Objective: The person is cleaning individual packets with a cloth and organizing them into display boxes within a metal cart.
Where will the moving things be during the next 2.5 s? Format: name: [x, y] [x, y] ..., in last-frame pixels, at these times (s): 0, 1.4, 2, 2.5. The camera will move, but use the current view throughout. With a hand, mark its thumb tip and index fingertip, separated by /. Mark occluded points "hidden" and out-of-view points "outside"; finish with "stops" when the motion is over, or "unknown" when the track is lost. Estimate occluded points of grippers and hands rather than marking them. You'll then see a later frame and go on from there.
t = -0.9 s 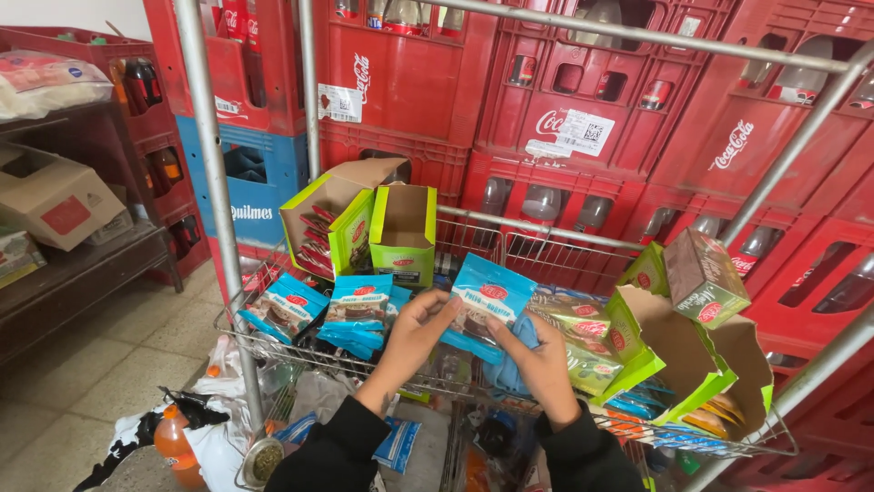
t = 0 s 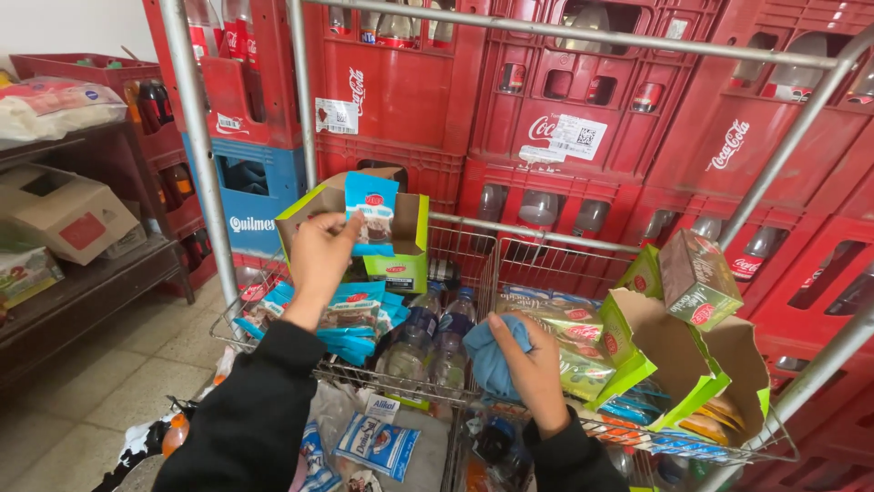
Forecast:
blue snack packet: [370, 213] [400, 237] [397, 245] [392, 254]
left hand: [361, 211]/[347, 251] [386, 248]/[388, 255] [382, 240]/[386, 245] [372, 247]/[380, 242]
right hand: [493, 321]/[483, 335] [475, 328]/[468, 335] stops

